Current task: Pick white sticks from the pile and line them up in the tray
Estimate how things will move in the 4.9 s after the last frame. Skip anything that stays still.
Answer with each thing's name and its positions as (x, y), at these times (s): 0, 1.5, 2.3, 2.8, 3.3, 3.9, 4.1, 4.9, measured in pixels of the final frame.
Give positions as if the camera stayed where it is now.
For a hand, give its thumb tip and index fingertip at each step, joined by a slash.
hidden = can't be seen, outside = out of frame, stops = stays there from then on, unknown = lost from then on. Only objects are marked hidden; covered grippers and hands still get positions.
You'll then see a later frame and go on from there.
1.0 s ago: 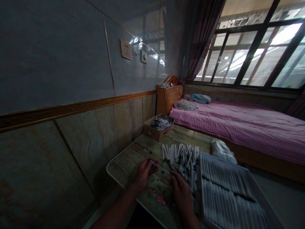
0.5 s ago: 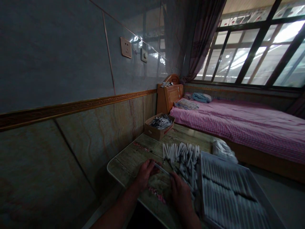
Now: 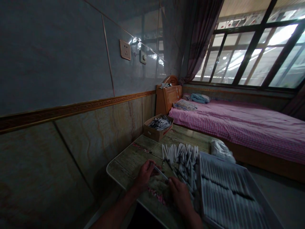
white pen-like stick: (161, 173) (206, 180) hidden hidden hidden hidden hidden hidden
white pen-like stick: hidden hidden hidden hidden (167, 153) (159, 154) (158, 162) (159, 169)
left hand: (155, 163)/(154, 165) (173, 176)/(170, 160) (168, 170)/(170, 160) (164, 164)/(167, 163) (163, 158)/(169, 158) (162, 155)/(162, 154) (158, 158)/(156, 156) (160, 166)/(157, 162)
right hand: (169, 180)/(165, 185) (205, 183)/(201, 181) (178, 187)/(171, 183) (176, 181)/(170, 177) (174, 182)/(168, 178) (170, 183)/(167, 180) (170, 182)/(166, 179) (189, 179)/(187, 181)

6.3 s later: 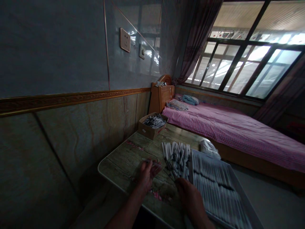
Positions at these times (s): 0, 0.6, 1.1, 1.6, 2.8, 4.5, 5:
white pen-like stick: (152, 164) (158, 165) (153, 162) (158, 164) (160, 165) stops
left hand: (154, 160)/(151, 161) (159, 163)/(158, 164) (153, 160)/(152, 160) (159, 162)/(156, 162) (160, 162)/(156, 162) (163, 165)/(158, 164) (163, 166)/(159, 164)
right hand: (179, 185)/(174, 186) (175, 174)/(171, 176) (175, 176)/(170, 176) (169, 173)/(167, 170) (168, 168)/(166, 167) (171, 169)/(168, 176) (170, 169)/(167, 177)

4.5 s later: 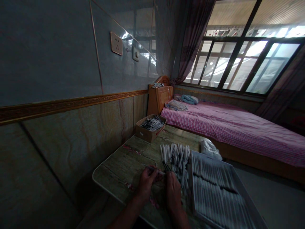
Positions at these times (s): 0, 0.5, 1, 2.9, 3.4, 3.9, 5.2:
white pen-like stick: (156, 170) (157, 172) (157, 172) (160, 168) (164, 167) (156, 168) (156, 169)
right hand: (169, 174)/(166, 182) (167, 174)/(165, 182) (167, 175)/(164, 184) (170, 177)/(165, 179) (173, 176)/(169, 177) (167, 176)/(163, 175) (165, 177)/(160, 180)

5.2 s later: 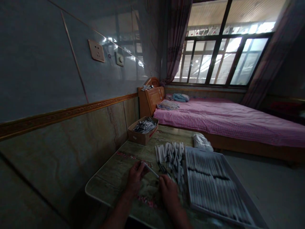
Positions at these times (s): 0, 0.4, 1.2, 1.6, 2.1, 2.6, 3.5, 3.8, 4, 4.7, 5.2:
white pen-like stick: (152, 170) (185, 170) (198, 166) hidden hidden hidden hidden hidden hidden hidden hidden
white pen-like stick: hidden hidden hidden hidden hidden hidden (155, 169) (148, 172) (147, 171) (151, 171) (154, 172)
left hand: (145, 163)/(144, 163) (158, 182)/(159, 174) (158, 185)/(161, 179) (167, 197)/(166, 181) (172, 187)/(168, 171) (175, 187)/(171, 169) (159, 173)/(160, 173) (147, 169)/(149, 172) (150, 170)/(151, 171) (151, 175)/(156, 171) (152, 175)/(157, 171)
right hand: (161, 177)/(157, 181) (185, 167)/(182, 172) (199, 162)/(195, 162) (182, 176)/(179, 175) (186, 173)/(182, 172) (181, 172)/(179, 167) (164, 180)/(161, 174) (175, 168)/(174, 167) (175, 165)/(174, 164) (180, 180)/(178, 175) (183, 198)/(180, 192)

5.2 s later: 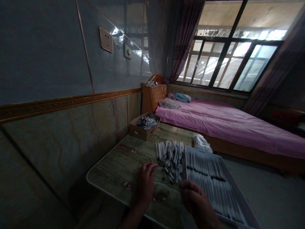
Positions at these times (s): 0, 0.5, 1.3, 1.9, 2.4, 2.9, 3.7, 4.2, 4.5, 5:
white pen-like stick: (154, 167) (155, 168) (161, 174) (157, 168) (162, 172) (162, 173) (162, 174) (164, 177) (163, 171) (156, 175)
left hand: (153, 169)/(158, 167) (153, 170)/(158, 167) (162, 177)/(169, 174) (153, 173)/(158, 168) (154, 177)/(162, 173) (155, 177)/(163, 175) (155, 178)/(163, 175) (156, 179)/(164, 177) (158, 177)/(162, 170) (150, 168)/(151, 169)
right hand: (183, 193)/(180, 187) (183, 195)/(180, 190) (177, 175)/(176, 173) (167, 181)/(163, 181) (173, 174)/(171, 171) (171, 173)/(169, 171) (171, 174)/(168, 172) (172, 174)/(170, 180) (173, 174)/(173, 183) (163, 179)/(160, 178)

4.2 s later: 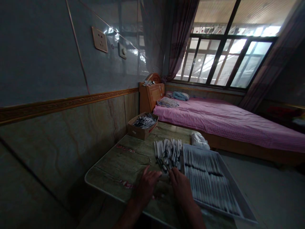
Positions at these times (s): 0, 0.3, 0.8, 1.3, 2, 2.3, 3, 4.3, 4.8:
white pen-like stick: (162, 175) (161, 169) (154, 173) (150, 175) (149, 174) (150, 174) (150, 175) (169, 165) (168, 167)
left hand: (155, 177)/(163, 175) (156, 175)/(160, 168) (148, 167)/(150, 168) (150, 169)/(150, 173) (150, 170)/(150, 172) (150, 170)/(150, 173) (152, 170)/(151, 174) (169, 175)/(171, 171) (168, 175)/(172, 170)
right hand: (170, 171)/(168, 178) (171, 171)/(171, 181) (161, 176)/(158, 176) (160, 180)/(158, 187) (162, 178)/(158, 184) (160, 178)/(158, 187) (159, 179)/(157, 188) (174, 177)/(170, 174) (173, 177)/(168, 175)

